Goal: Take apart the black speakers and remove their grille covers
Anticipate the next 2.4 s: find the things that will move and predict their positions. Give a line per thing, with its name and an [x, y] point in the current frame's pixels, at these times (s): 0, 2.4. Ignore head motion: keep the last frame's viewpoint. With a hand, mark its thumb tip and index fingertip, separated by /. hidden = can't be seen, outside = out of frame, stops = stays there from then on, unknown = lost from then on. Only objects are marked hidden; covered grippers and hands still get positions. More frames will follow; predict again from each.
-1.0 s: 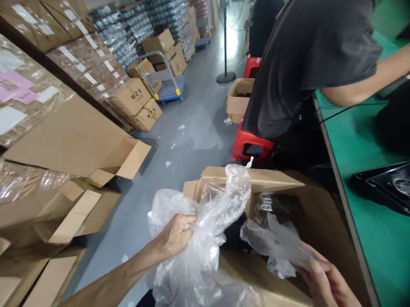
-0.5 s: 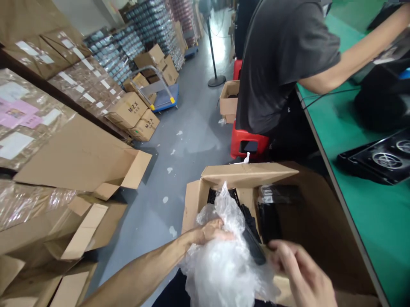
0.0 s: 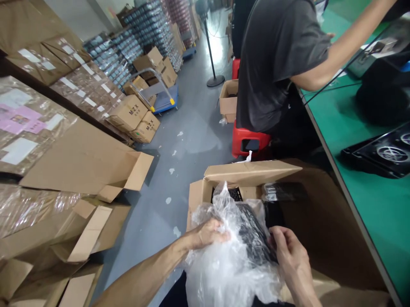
bunch of clear plastic bags: [217, 260] [211, 218]
left hand: [235, 239]/[229, 244] [173, 237]/[176, 214]
right hand: [267, 227]/[265, 231] [280, 198]/[281, 201]

